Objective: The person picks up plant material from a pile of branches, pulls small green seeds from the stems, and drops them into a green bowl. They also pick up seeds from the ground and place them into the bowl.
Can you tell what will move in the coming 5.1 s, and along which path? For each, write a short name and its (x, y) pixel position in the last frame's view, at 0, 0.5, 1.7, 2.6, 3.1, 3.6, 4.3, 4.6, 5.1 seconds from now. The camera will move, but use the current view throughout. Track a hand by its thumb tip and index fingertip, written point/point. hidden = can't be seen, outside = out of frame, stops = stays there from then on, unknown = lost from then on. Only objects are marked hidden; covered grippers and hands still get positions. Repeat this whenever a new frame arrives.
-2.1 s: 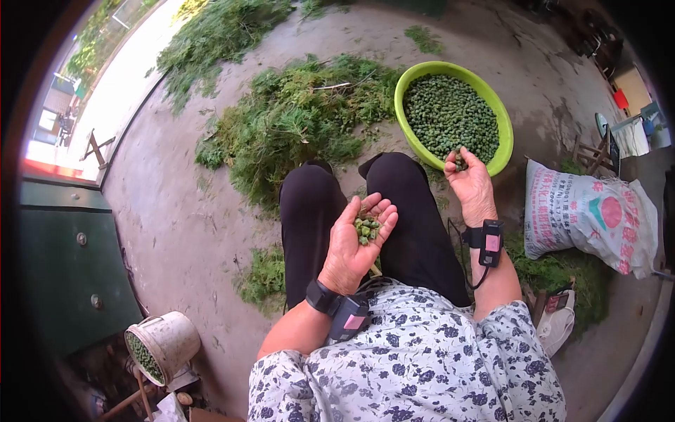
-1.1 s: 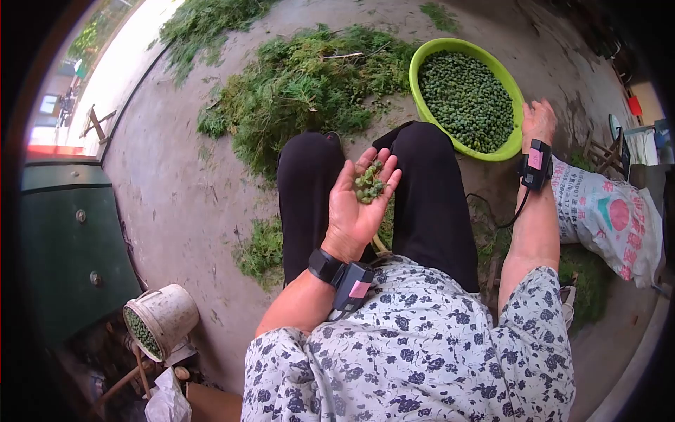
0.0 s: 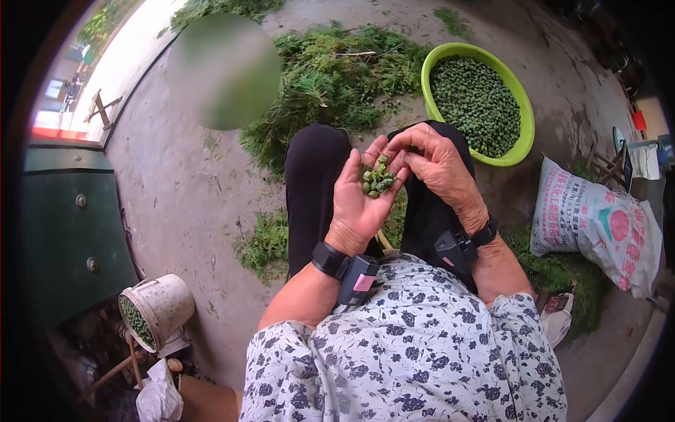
left hand: (355, 150)/(385, 138) (353, 149)/(383, 139) (362, 154)/(376, 155) (351, 149)/(381, 139) stops
right hand: (406, 158)/(393, 147) (408, 155)/(400, 136) (398, 152)/(391, 143) (392, 166)/(386, 156) (407, 150)/(397, 142) (408, 148)/(399, 142) (396, 168)/(391, 163) (390, 163)/(386, 153) (400, 148)/(397, 143)

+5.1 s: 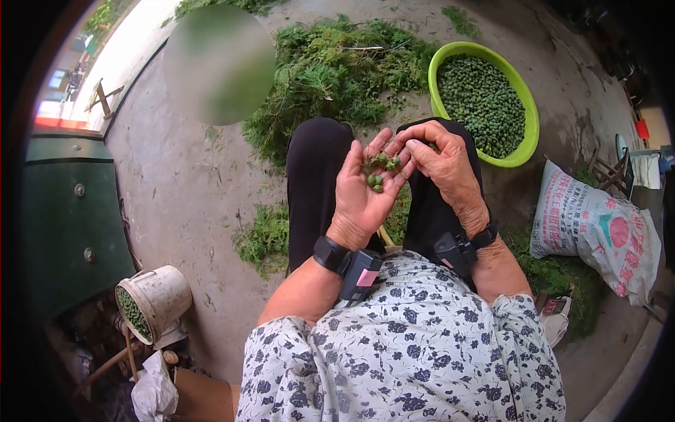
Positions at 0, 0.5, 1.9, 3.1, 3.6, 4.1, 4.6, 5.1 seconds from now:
left hand: (355, 142)/(390, 132) (356, 144)/(389, 135) (391, 159)/(391, 160) (385, 157)/(387, 157) (369, 147)/(388, 141) (372, 150)/(387, 140) (368, 150)/(384, 150) (350, 142)/(390, 137)
right hand: (409, 145)/(406, 139) (399, 153)/(394, 146) (404, 164)/(399, 153) (426, 140)/(421, 135) (400, 166)/(395, 160) (396, 167)/(389, 158) (417, 143)/(407, 136) (420, 142)/(410, 135)

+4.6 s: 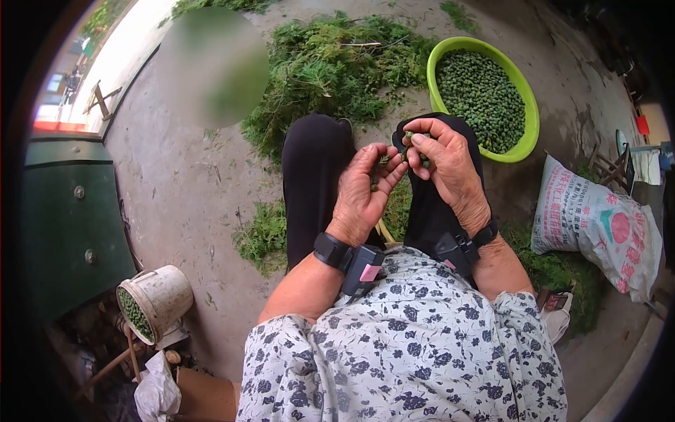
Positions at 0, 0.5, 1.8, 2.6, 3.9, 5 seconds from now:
cluster of green seeds on stems: (380, 169) (376, 170) (378, 172) (374, 182) (383, 157) (381, 159)
left hand: (367, 146)/(382, 145) (348, 138)/(389, 132) (352, 138)/(388, 135) (358, 149)/(379, 157) (370, 149)/(382, 135) (372, 148)/(379, 134)
right hand: (416, 138)/(406, 132) (419, 137)/(408, 130) (441, 127)/(434, 117) (559, 92)/(544, 95) (401, 166)/(398, 154) (419, 153)/(406, 144)

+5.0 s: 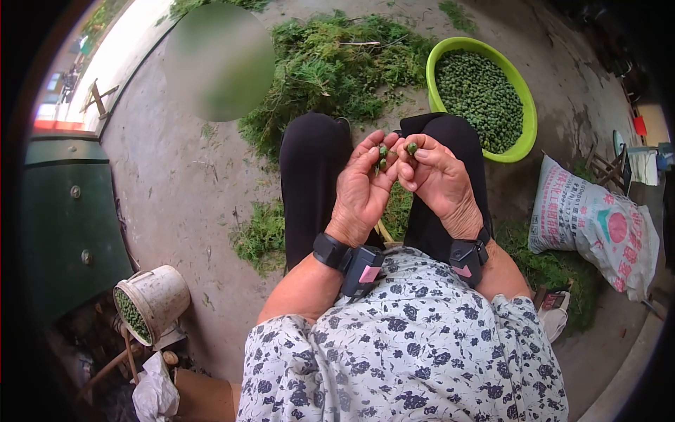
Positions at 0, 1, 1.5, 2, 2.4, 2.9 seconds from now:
cluster of green seeds on stems: (382, 158) (381, 159) (377, 158) (383, 164) (353, 143) hidden
left hand: (373, 148)/(380, 134) (369, 144)/(377, 134) (365, 143)/(379, 137) (373, 144)/(388, 142) (324, 121)/(353, 111) (271, 181)/(271, 179)
right hand: (421, 153)/(408, 143) (406, 159)/(405, 150) (401, 161)/(398, 153) (549, 94)/(528, 91) (556, 102)/(546, 95) (459, 106)/(450, 100)

